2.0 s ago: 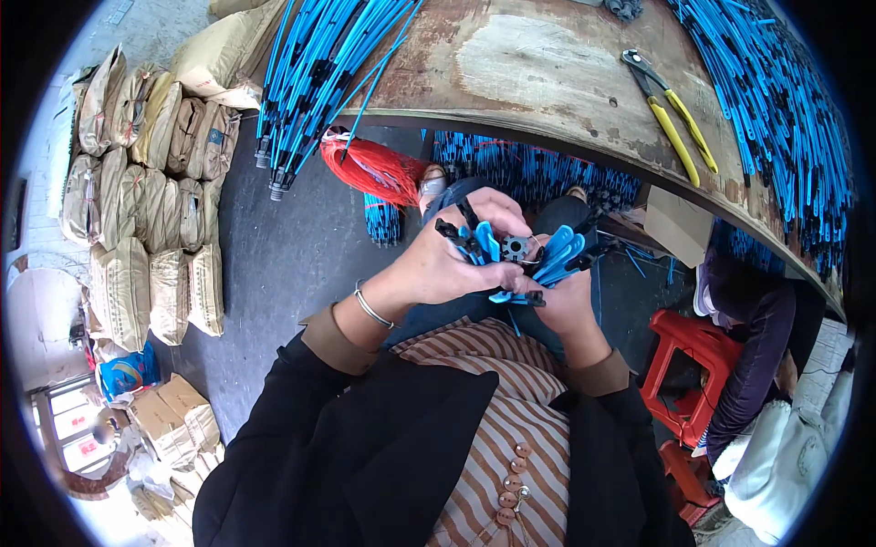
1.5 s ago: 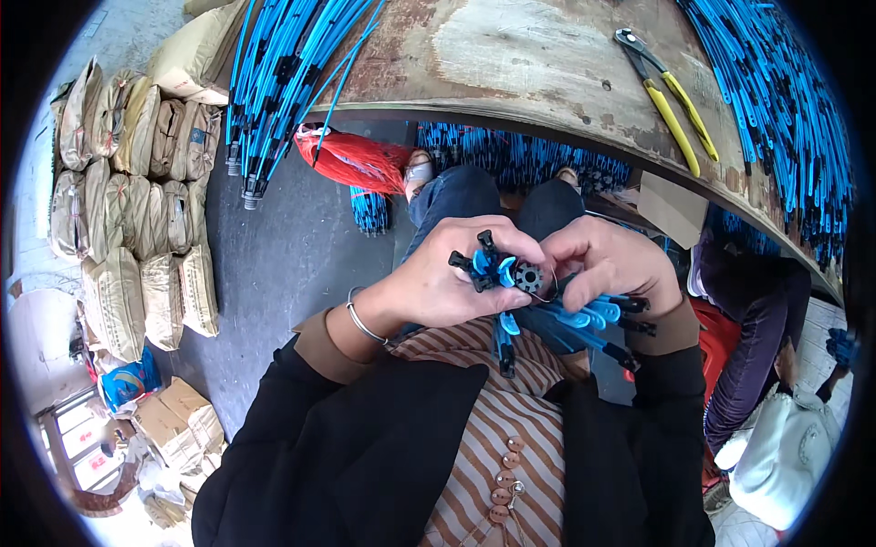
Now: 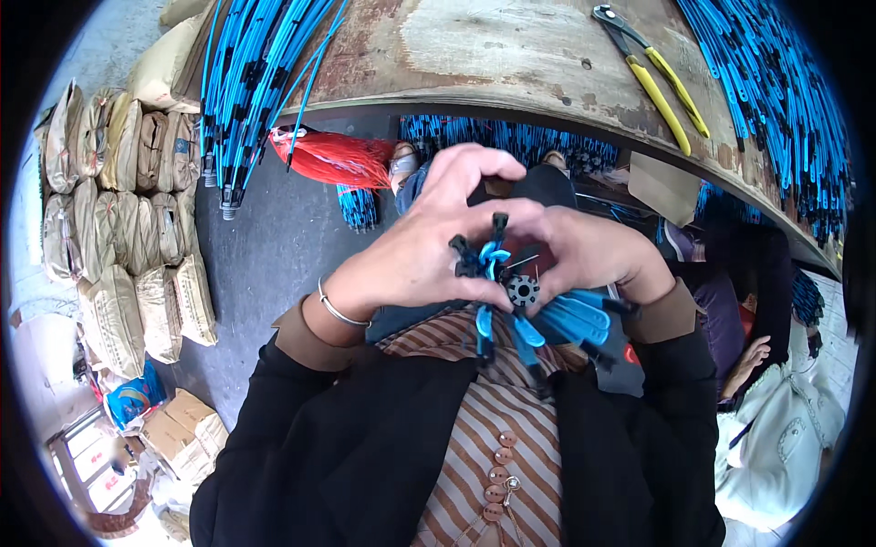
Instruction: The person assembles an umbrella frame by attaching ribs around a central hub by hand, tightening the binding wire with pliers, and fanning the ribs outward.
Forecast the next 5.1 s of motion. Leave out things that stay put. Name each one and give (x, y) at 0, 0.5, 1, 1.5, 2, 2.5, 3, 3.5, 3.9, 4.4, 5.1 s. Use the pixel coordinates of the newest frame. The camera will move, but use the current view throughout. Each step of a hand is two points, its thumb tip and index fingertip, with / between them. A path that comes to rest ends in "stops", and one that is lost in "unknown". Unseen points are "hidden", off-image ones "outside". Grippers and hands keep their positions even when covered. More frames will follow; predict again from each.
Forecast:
blue-ribbed umbrella frame with black hub: (521, 293) (507, 245) (492, 254) (481, 245) (479, 265) (476, 264) (490, 263) (492, 268) (501, 262) (496, 253) (493, 238)
left hand: (510, 276)/(532, 208) (465, 317)/(463, 241) (499, 279)/(470, 227) (492, 273)/(467, 226) (485, 286)/(480, 243) (490, 284)/(485, 239) (499, 286)/(486, 246) (497, 288)/(490, 249) (504, 290)/(498, 243) (498, 276)/(494, 213) (504, 269)/(490, 216)
right hand: (527, 316)/(488, 246) (500, 276)/(499, 221) (485, 282)/(495, 220) (494, 275)/(496, 227) (493, 285)/(482, 247) (491, 281)/(480, 247) (499, 262)/(490, 234) (502, 256)/(500, 247) (507, 253)/(502, 243) (504, 247)/(505, 230) (504, 247)/(505, 218)

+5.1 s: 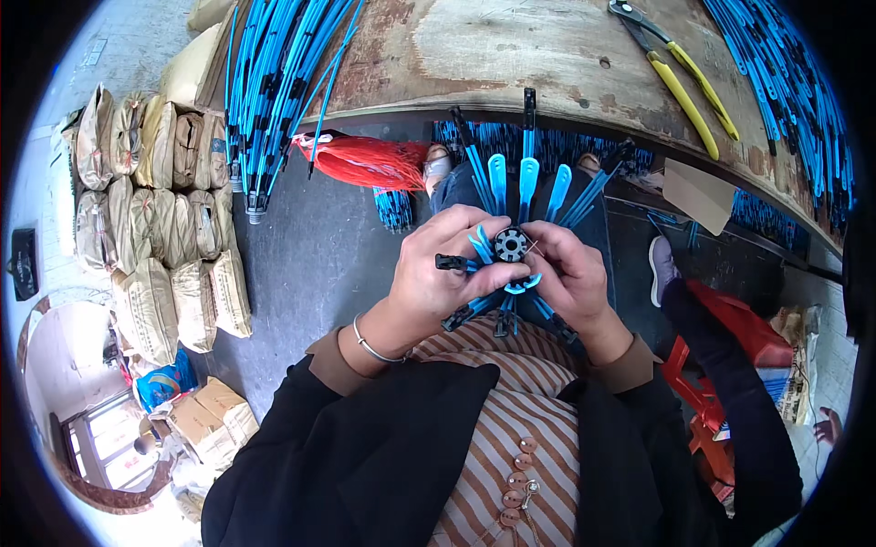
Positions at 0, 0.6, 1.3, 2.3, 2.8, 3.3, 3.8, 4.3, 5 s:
blue-ribbed umbrella frame with black hub: (511, 246) (518, 257) (513, 276) (514, 267) (511, 259) (488, 251) (508, 258) (471, 247) (523, 273)
yellow-handled pliers: (668, 64) (668, 64) (668, 64) (668, 64) (668, 64) (668, 64) (652, 56) (705, 229) (627, 273)
left hand: (521, 279)/(506, 225) (524, 281)/(520, 229) (518, 292)/(514, 257) (529, 286)/(536, 240) (535, 285)/(533, 255) (510, 264)/(510, 248) (529, 279)/(526, 265) (493, 263)/(488, 249) (541, 327)/(555, 271)
right hand: (524, 256)/(524, 226) (527, 254)/(521, 235) (522, 269)/(518, 255) (540, 285)/(529, 252) (536, 281)/(522, 250) (645, 203)/(644, 180) (636, 67)/(662, 36) (648, 269)/(659, 181) (630, 271)/(604, 272)

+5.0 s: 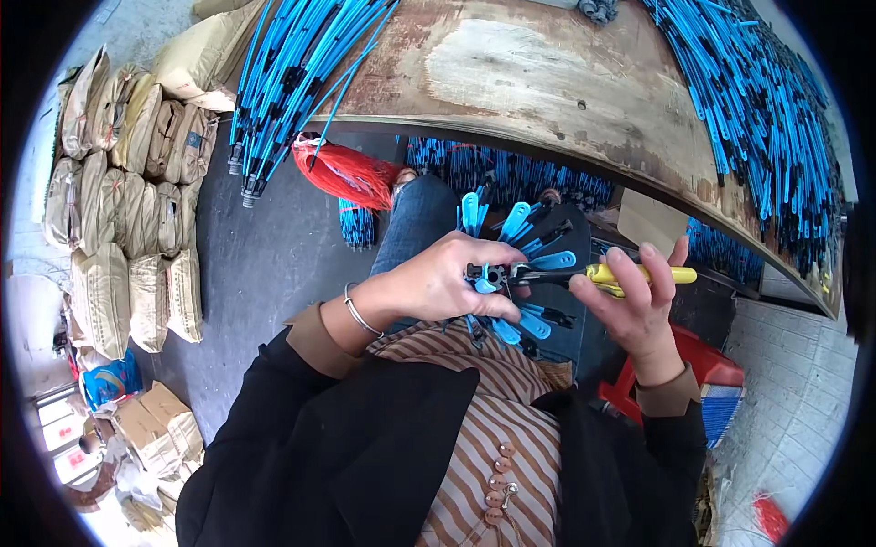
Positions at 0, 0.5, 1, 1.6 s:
blue-ribbed umbrella frame with black hub: (498, 273) (491, 259) (486, 310) (467, 293)
yellow-handled pliers: (589, 276) (560, 278) (527, 358) (517, 350)
left hand: (513, 321)/(526, 274) (518, 302)/(516, 252) (485, 357)/(513, 317) (475, 339)/(501, 297)
right hand: (590, 279)/(569, 275) (560, 290)/(548, 273) (552, 392)/(518, 366) (543, 410)/(505, 375)

